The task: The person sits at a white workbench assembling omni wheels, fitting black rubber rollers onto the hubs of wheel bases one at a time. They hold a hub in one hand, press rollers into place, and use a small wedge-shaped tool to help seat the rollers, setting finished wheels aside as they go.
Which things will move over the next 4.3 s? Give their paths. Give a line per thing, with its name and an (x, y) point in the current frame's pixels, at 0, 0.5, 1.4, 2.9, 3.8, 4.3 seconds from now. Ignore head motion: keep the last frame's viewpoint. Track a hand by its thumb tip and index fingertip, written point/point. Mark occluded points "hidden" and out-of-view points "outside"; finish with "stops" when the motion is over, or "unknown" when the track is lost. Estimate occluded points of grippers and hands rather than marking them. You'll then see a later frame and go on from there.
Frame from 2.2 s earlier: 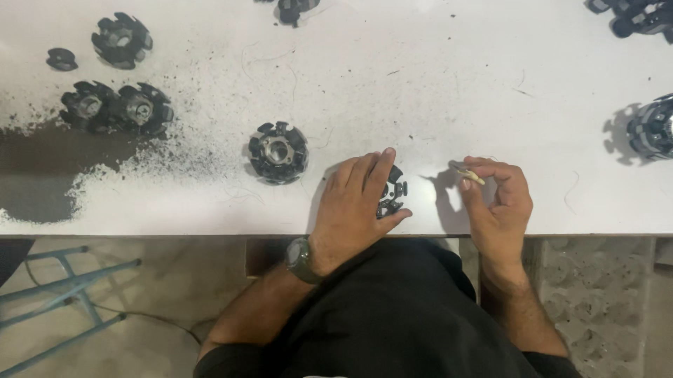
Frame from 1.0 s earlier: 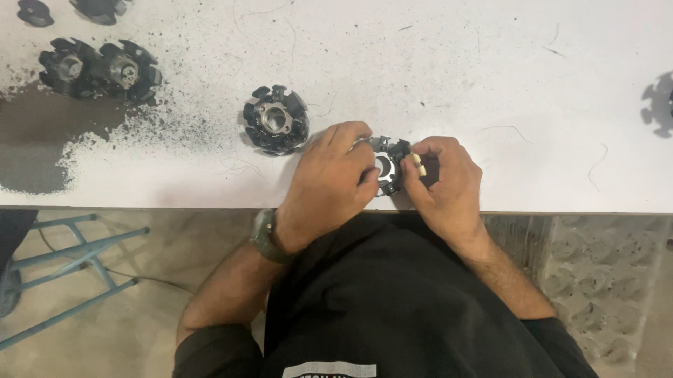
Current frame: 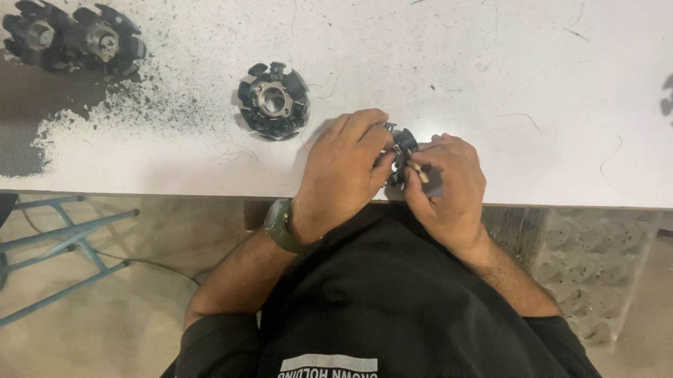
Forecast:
small blade tool with cream taped handle: (419, 171) (416, 171) (416, 167) (414, 166) (438, 169) (420, 165)
left hand: (390, 159)/(386, 144) (392, 158)/(388, 147) (394, 155)/(388, 149) (389, 154)/(383, 145) (376, 149)/(365, 139) (388, 165)/(379, 144)
right hand: (410, 169)/(418, 156) (407, 168)/(417, 155) (408, 165)/(416, 154) (404, 164)/(406, 150) (425, 170)/(434, 155) (409, 165)/(422, 157)

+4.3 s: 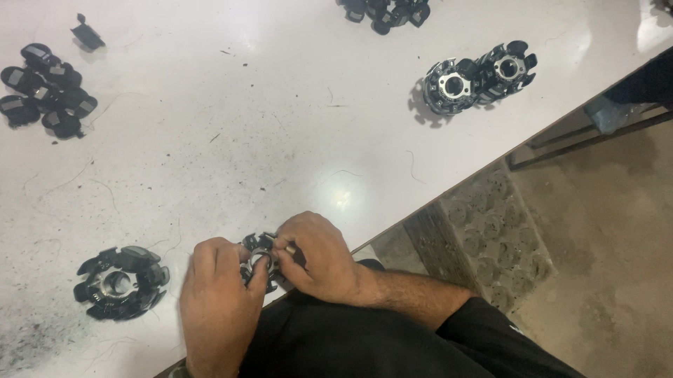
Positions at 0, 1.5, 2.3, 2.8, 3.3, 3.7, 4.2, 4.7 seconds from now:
small blade tool with cream taped handle: (286, 248) (297, 249) (301, 258) (296, 261) (295, 251) (320, 168) (295, 219) (295, 220)
black toothed wheel hub with metal centre: (262, 262) (268, 264) (272, 262) (272, 262) (278, 256) (307, 162) (315, 147) (315, 147)
black toothed wheel hub with metal centre: (120, 283) (120, 283) (120, 283) (120, 283) (120, 283) (118, 268) (242, 266) (247, 260)
left hand: (263, 262)/(243, 253) (259, 253)/(252, 245) (263, 263)/(257, 257) (264, 267)/(257, 262) (240, 276)/(226, 276) (176, 275)/(87, 224) (281, 277)/(224, 242) (259, 262)/(241, 245)
right hand: (279, 253)/(281, 243) (289, 248)/(291, 241) (292, 256)/(295, 251) (291, 259)/(291, 257) (292, 251)/(289, 245) (322, 182)/(325, 172) (303, 226)/(304, 216) (300, 227)/(301, 217)

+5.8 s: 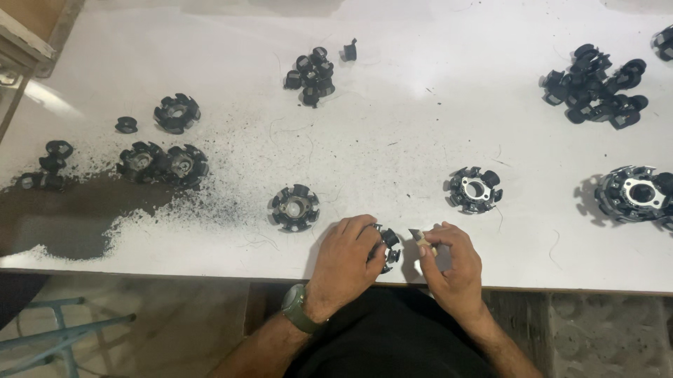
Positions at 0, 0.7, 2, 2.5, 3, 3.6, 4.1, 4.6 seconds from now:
small blade tool with cream taped handle: (421, 239) (409, 251) (404, 264) (400, 268) (393, 263) (404, 256) stops
left hand: (382, 248)/(376, 240) (382, 255)/(376, 245) (385, 256)/(381, 247) (376, 256)/(373, 249) (374, 254)/(370, 249) (367, 246)/(369, 234) (366, 256)/(369, 246) (363, 256)/(365, 246)
right hand: (421, 246)/(428, 236) (405, 255)/(412, 242) (398, 264)/(401, 254) (395, 269)/(397, 260) (390, 267)/(391, 255) (395, 253)/(400, 244) stops

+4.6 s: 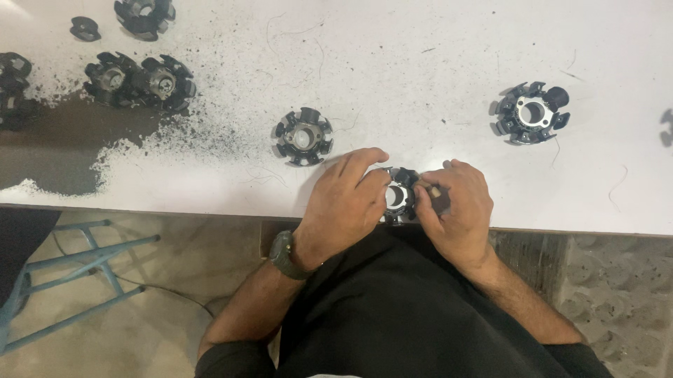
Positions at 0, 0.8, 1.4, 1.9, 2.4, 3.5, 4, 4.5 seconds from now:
small blade tool with cream taped handle: (430, 189) (429, 189) (429, 190) (425, 204) (419, 203) (413, 203) (439, 198) (571, 129)
black toothed wheel hub with metal centre: (393, 195) (393, 197) (396, 200) (398, 200) (396, 201) (397, 200) (416, 191) (539, 123)
left hand: (384, 191)/(387, 180) (385, 178)/(386, 171) (391, 195)/(394, 186) (386, 186)/(387, 178) (385, 189)/(386, 180) (380, 196)/(379, 189) (337, 193)/(335, 192) (335, 148)/(274, 96)
right hand: (419, 187)/(427, 177) (417, 187)/(425, 176) (417, 187)/(425, 177) (415, 201)/(423, 195) (409, 202)/(414, 194) (406, 201)/(408, 195) (426, 192)/(432, 182) (560, 137)/(576, 131)

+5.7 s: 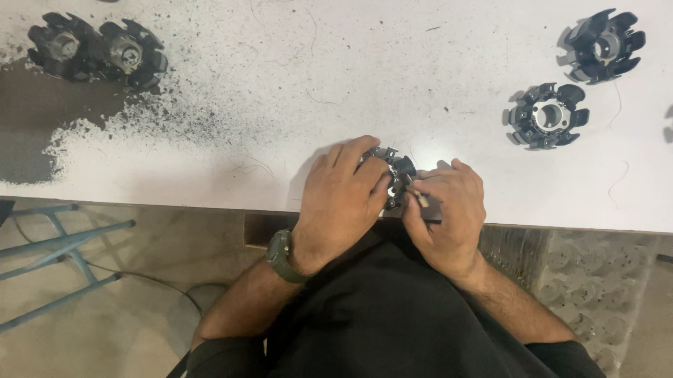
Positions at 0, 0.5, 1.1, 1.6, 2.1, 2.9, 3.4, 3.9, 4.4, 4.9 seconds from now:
small blade tool with cream taped handle: (417, 196) (417, 197) (419, 196) (416, 193) (420, 194) (432, 184) (425, 181) (419, 191) (410, 195) (407, 197)
left hand: (387, 182)/(382, 167) (384, 189)/(381, 166) (386, 181)/(387, 168) (388, 187)/(387, 179) (388, 178)/(382, 174) (372, 174)/(370, 150) (370, 176)/(374, 166) (378, 174)/(380, 159) (373, 180)/(375, 168) (381, 189)/(369, 181)
right hand: (410, 195)/(419, 184) (408, 196)/(416, 184) (409, 195)/(415, 182) (408, 190)/(411, 180) (411, 194)/(418, 185) (420, 183)/(429, 173) (415, 179)/(423, 169) (408, 189)/(415, 179) (400, 193)/(406, 183) (400, 198)/(405, 189)

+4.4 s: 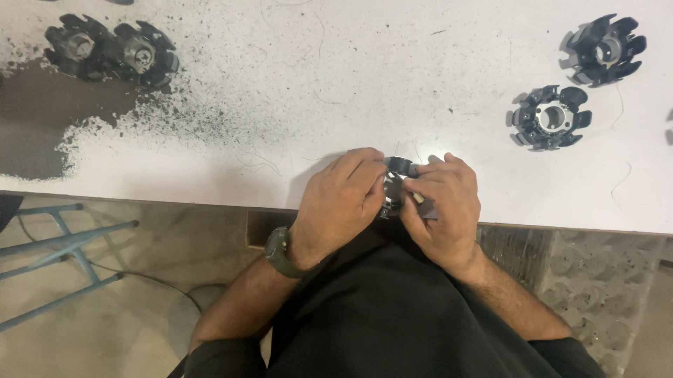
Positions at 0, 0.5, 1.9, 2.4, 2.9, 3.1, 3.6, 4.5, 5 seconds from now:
small blade tool with cream taped handle: (414, 194) (411, 196) (654, 187) outside (640, 143) (627, 132) (567, 130) (546, 136) (539, 137)
black toothed wheel hub with metal centre: (391, 187) (391, 189) (587, 109) outside outside outside outside stops
black toothed wheel hub with metal centre: (143, 54) (143, 54) (143, 54) (143, 54) (143, 54) (137, 49) (266, 101) (399, 141) (412, 163)
black toothed wheel hub with metal centre: (79, 45) (79, 45) (79, 45) (79, 45) (79, 45) (67, 45) (201, 77) (281, 91) (281, 91)
black toothed wheel hub with metal centre: outside outside outside outside outside outside (253, 18) (379, 60) (379, 60)
left hand: (378, 180)/(380, 167) (386, 189)/(375, 180) (560, 154)/(613, 77) outside (312, 152)/(300, 114) (168, 23)/outside (292, 84)/(258, 21) (362, 155)/(333, 86) (429, 205)/(420, 109)
right hand: (405, 193)/(410, 182) (404, 198)/(409, 189) (652, 199)/outside (671, 184)/outside unknown

